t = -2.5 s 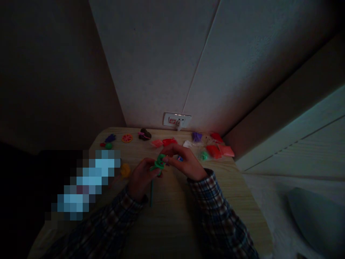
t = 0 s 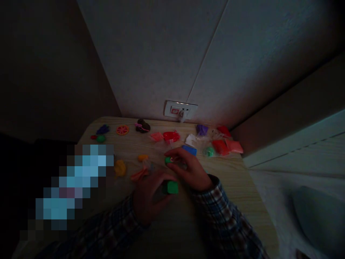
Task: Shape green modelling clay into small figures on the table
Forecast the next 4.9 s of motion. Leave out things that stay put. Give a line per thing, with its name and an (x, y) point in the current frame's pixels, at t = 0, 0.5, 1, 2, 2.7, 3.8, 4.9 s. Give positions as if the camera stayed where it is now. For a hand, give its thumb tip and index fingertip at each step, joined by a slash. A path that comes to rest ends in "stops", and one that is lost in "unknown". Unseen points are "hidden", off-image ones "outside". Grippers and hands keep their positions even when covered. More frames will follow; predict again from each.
large lump of green clay: (172, 188) (168, 184) stops
clear bag of green clay: (209, 151) (209, 151) (209, 151) (192, 147) (164, 166) (159, 190) (154, 194)
left hand: (172, 192)/(176, 183) (168, 185)/(173, 178) (164, 186)/(173, 177) (166, 183)/(168, 172) (153, 168)/(154, 168) (154, 177)/(152, 180) unknown
right hand: (168, 164)/(165, 157) (164, 163)/(158, 159) (181, 152)/(177, 148) (201, 143)/(198, 138) (170, 163)/(169, 159) (158, 183)/(157, 182) (158, 191)/(157, 194)

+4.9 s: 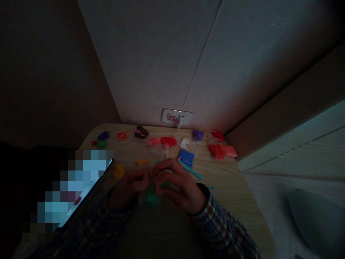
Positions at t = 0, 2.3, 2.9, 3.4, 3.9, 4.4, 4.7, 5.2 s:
clear bag of green clay: (151, 195) (152, 177) (151, 178) (153, 179) (153, 179) (151, 179) (149, 184) (148, 187)
right hand: (155, 191)/(154, 196) (163, 173)/(159, 169) (160, 180)/(156, 172) (157, 181)/(158, 176) (158, 178)/(157, 174) (158, 178)/(152, 173) (157, 183)/(148, 176) (154, 184)/(147, 178)

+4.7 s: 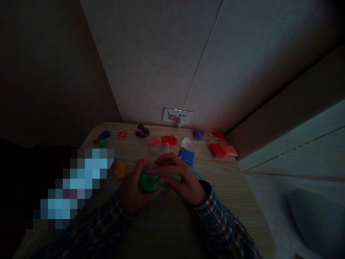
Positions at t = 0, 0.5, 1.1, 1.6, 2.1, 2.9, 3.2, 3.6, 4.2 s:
large lump of green clay: (164, 186) (164, 186) (164, 186) (164, 186) (164, 186) (162, 177) (168, 167) (169, 180) (166, 189)
clear bag of green clay: (150, 182) (149, 185) (143, 182) (141, 180) (120, 174) (137, 148) (138, 150) (134, 152) (134, 152)
left hand: (161, 185)/(154, 169) (161, 184)/(156, 175) (156, 181)/(153, 178) (155, 174)/(153, 181) (132, 155)/(140, 167) (136, 151)/(137, 142) (137, 152)/(141, 143) (172, 186)/(175, 168) (170, 199)/(168, 184)
right hand: (157, 180)/(149, 174) (155, 182)/(148, 176) (157, 192)/(145, 177) (160, 186)/(152, 166) (172, 161)/(165, 156) (162, 180)/(156, 174) (166, 170)/(166, 162) (170, 190)/(173, 167) (173, 193)/(164, 192)

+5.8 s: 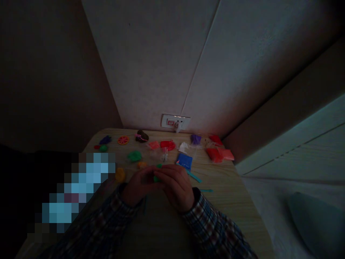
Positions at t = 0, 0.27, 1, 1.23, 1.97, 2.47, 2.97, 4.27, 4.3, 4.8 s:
large lump of green clay: (157, 178) (160, 181) (160, 187) (160, 187) (157, 185) (158, 182) (159, 172) (156, 179) stops
right hand: (163, 183)/(153, 173) (165, 183)/(155, 176) (161, 188)/(151, 179) (161, 187)/(151, 178) (162, 189)/(153, 179) (160, 186)/(151, 175) (161, 187)/(164, 167) (164, 183)/(156, 177) stops

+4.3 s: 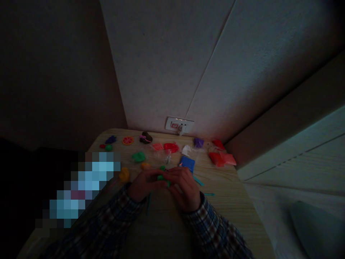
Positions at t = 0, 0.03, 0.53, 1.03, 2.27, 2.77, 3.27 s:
right hand: (169, 184)/(162, 177) (168, 184)/(162, 177) (169, 187)/(160, 176) (170, 184)/(166, 173) (169, 188)/(161, 180) (167, 190)/(162, 184) (167, 189)/(162, 183)

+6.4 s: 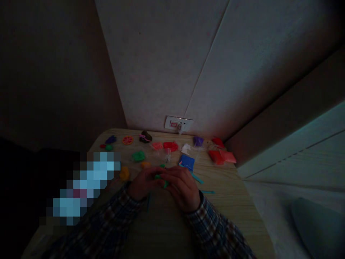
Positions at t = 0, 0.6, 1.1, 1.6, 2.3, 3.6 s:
large lump of green clay: (161, 179) (160, 177) (162, 179) (166, 180) (168, 183) (164, 180)

